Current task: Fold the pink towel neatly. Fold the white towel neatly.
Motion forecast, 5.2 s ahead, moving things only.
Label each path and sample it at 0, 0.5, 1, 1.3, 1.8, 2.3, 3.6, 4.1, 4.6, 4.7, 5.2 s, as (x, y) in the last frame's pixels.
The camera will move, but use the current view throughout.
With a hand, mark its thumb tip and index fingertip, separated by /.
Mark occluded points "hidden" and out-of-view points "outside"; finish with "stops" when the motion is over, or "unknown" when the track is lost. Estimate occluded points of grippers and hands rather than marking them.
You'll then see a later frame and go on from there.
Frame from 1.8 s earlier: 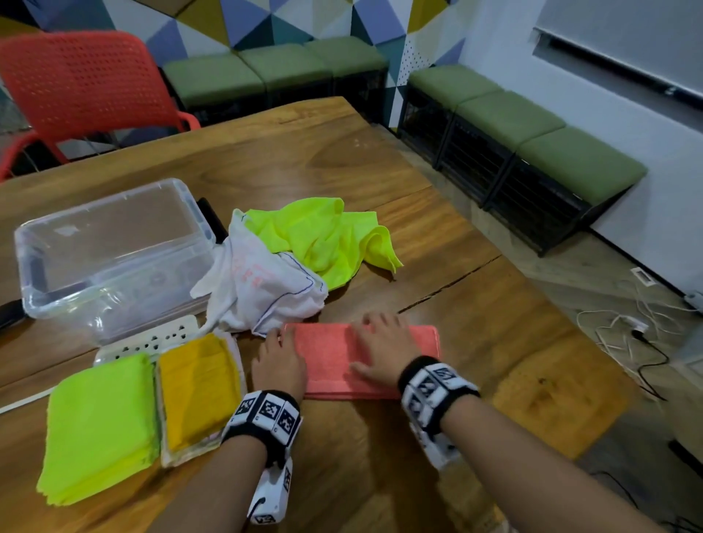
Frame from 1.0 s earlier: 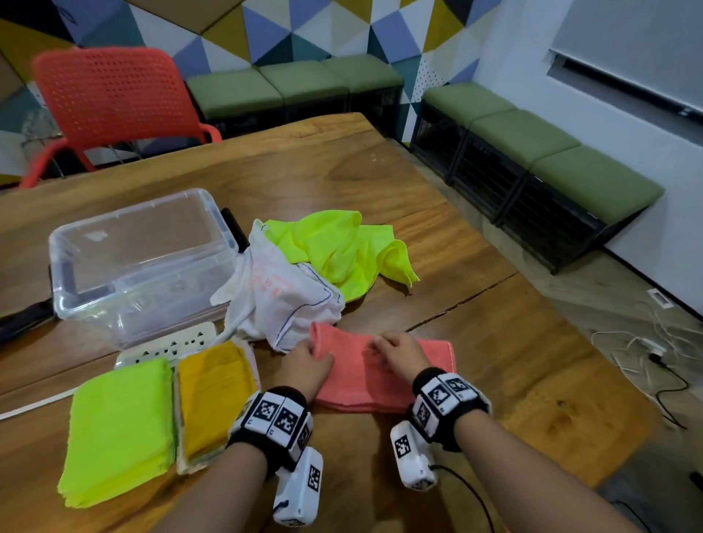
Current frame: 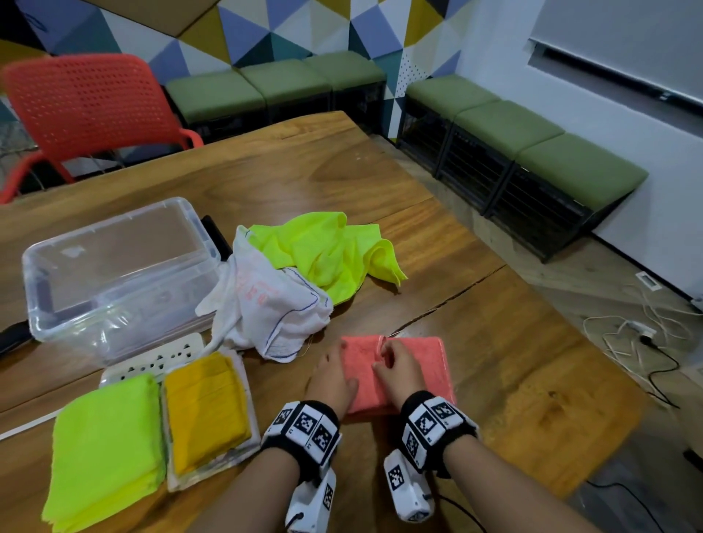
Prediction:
pink towel: (395, 374) (389, 384) (389, 382) (400, 387) (404, 384) (370, 363) (328, 365) (199, 387) (190, 401) (192, 390) (186, 409)
left hand: (355, 374)/(343, 338) (358, 366)/(366, 349) (380, 370)/(366, 369) (398, 388)/(376, 362) (387, 386)/(373, 366) (359, 343)/(335, 329) (297, 332)/(283, 324) (173, 386)/(182, 352) (143, 413)/(145, 383) (147, 409)/(154, 404) (159, 398)/(156, 361)
right hand: (376, 359)/(379, 353) (365, 345)/(359, 363) (398, 355)/(386, 364) (397, 377)/(412, 359) (421, 377)/(425, 368) (382, 379)/(381, 373) (334, 371)/(360, 324) (218, 399)/(220, 353) (179, 430)/(172, 371) (181, 420)/(184, 371) (174, 370)/(196, 345)

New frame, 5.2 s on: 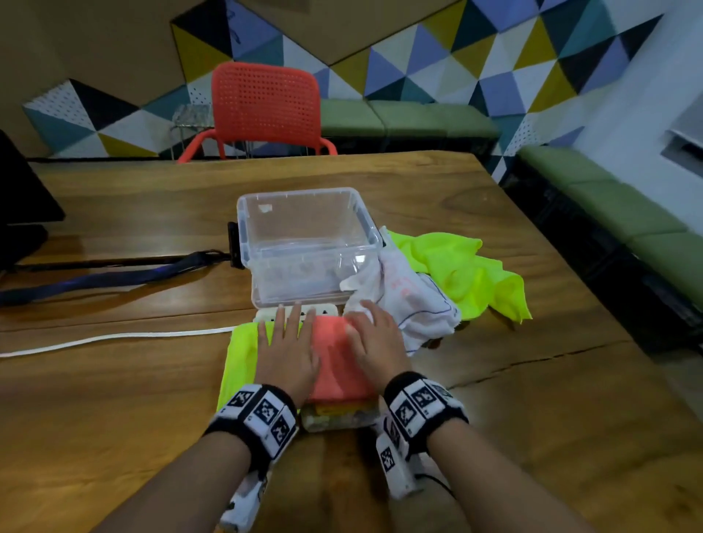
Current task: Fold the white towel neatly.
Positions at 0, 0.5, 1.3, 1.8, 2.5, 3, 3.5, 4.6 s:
pink towel: (338, 360) (340, 352) (350, 382) (351, 371) (351, 356) stops
white towel with red print: (412, 299) (408, 298) (510, 481) (500, 449) (485, 461) (521, 475) (535, 453) (473, 448)
left hand: (316, 343)/(313, 313) (366, 378)/(357, 370) (507, 441)/(509, 448) (398, 404)/(391, 372) (394, 347)/(400, 317) (484, 394)/(474, 396) (526, 358)/(521, 368) (485, 365)/(503, 359)
right hand: (344, 323)/(346, 312) (438, 325)/(431, 314) (484, 390)/(478, 377) (511, 370)/(507, 362) (470, 368)/(479, 356) (499, 397)/(521, 407) (535, 389)/(530, 362) (488, 410)/(512, 422)

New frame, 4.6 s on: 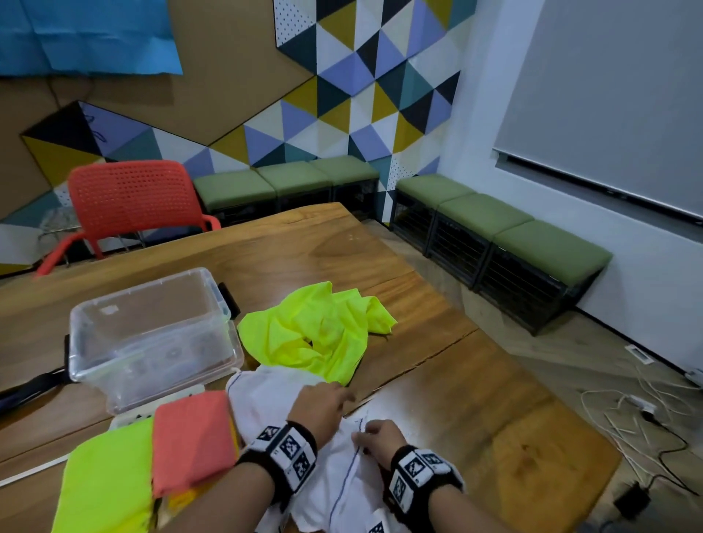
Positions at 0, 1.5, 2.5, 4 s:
white towel with red print: (343, 484) (322, 441) (379, 456) (382, 366)
plain white towel: (267, 401) (267, 401) (267, 401) (308, 392)
left hand: (334, 399)/(354, 387) (301, 342)/(306, 352) (372, 402)/(372, 393) (339, 365)/(332, 383)
right hand: (354, 439)/(367, 444) (374, 468)/(383, 478) (359, 390)/(376, 401) (396, 343)/(406, 337)

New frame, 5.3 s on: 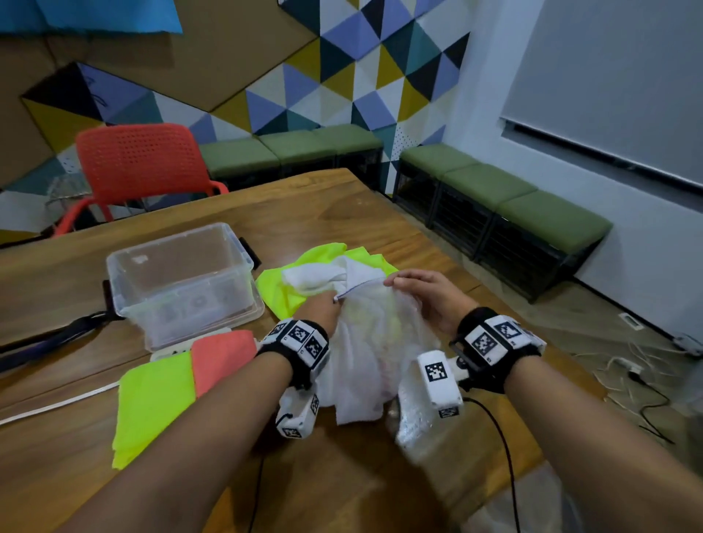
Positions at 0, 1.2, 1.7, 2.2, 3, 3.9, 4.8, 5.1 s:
white towel with red print: (373, 346) (363, 368) (352, 350) (368, 317) (367, 294) (370, 347) (385, 357) (410, 328)
left hand: (339, 293)/(337, 302) (352, 309)/(355, 303) (286, 275)/(294, 274) (271, 232)/(278, 234) (255, 222)/(254, 213) (325, 273)/(309, 269) (360, 331)/(357, 320) (387, 309)/(384, 296)
right hand: (389, 283)/(385, 284) (354, 318)/(369, 320) (390, 362)/(410, 363) (471, 277)/(477, 275) (470, 238)/(467, 248) (445, 302)/(450, 305) (388, 267)/(407, 281) (399, 214)/(413, 231)

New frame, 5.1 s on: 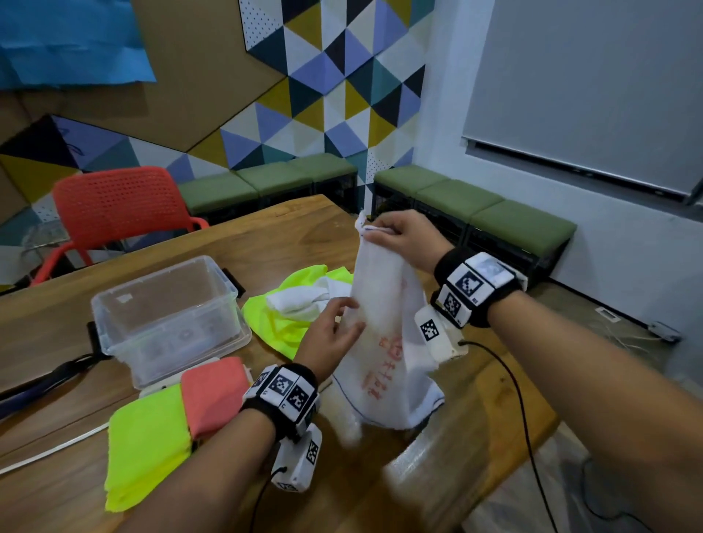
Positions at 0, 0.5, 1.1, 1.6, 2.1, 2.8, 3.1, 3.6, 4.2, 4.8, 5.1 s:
white towel with red print: (387, 335) (395, 292) (378, 295) (368, 369) (370, 386) (372, 395) (371, 397) (369, 400) (369, 409) stops
left hand: (365, 320)/(361, 308) (334, 323)/(335, 332) (263, 235)/(273, 229) (293, 287)/(299, 288) (293, 374)/(302, 377) (286, 408)/(294, 410) (304, 421)/(294, 419) (301, 433)/(296, 438) (296, 387)/(292, 382) (339, 397)/(330, 383) (314, 372)/(322, 356)
right hand: (366, 233)/(380, 247) (417, 171)/(425, 188) (478, 223)/(468, 224) (445, 287)/(444, 293) (444, 367)/(445, 374) (453, 404)/(456, 413) (446, 423)/(456, 421) (444, 419)/(451, 420) (425, 376)/(427, 362) (395, 383)/(413, 374) (427, 361)/(412, 343)

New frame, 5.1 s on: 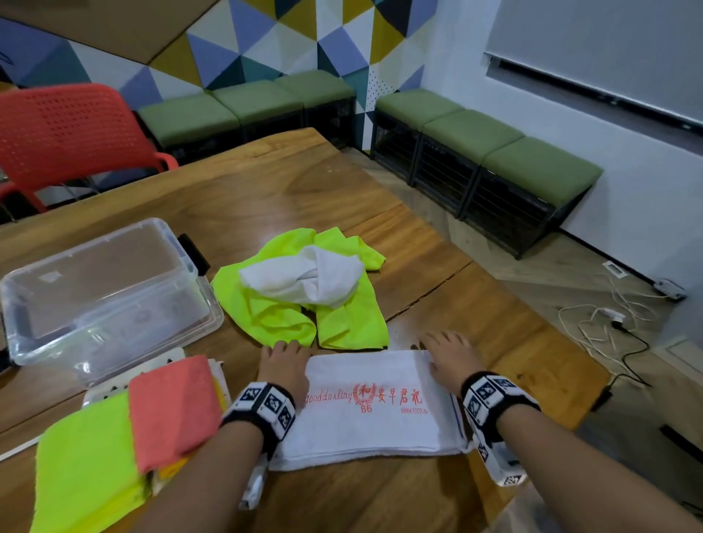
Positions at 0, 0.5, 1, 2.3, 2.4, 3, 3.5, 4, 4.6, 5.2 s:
white towel with red print: (368, 407) (364, 394) (351, 413) (380, 402) (379, 402) (387, 398) (350, 407) (332, 405) (352, 406) (360, 408)
left hand: (298, 365)/(309, 344) (290, 372)/(282, 382) (280, 402)/(277, 399) (356, 400)/(347, 364) (340, 390)/(342, 359) (345, 397)/(336, 362) (284, 370)/(305, 397) (309, 390)/(317, 370) (344, 373)/(332, 375) (350, 374)/(335, 373)
right hand: (433, 355)/(416, 331) (427, 368)/(442, 373) (384, 369)/(388, 333) (356, 393)/(367, 397) (358, 392)/(368, 396) (381, 398)/(365, 361) (307, 389)/(319, 411) (317, 407)/(317, 401) (371, 393)/(374, 392) (367, 394)/(361, 365)

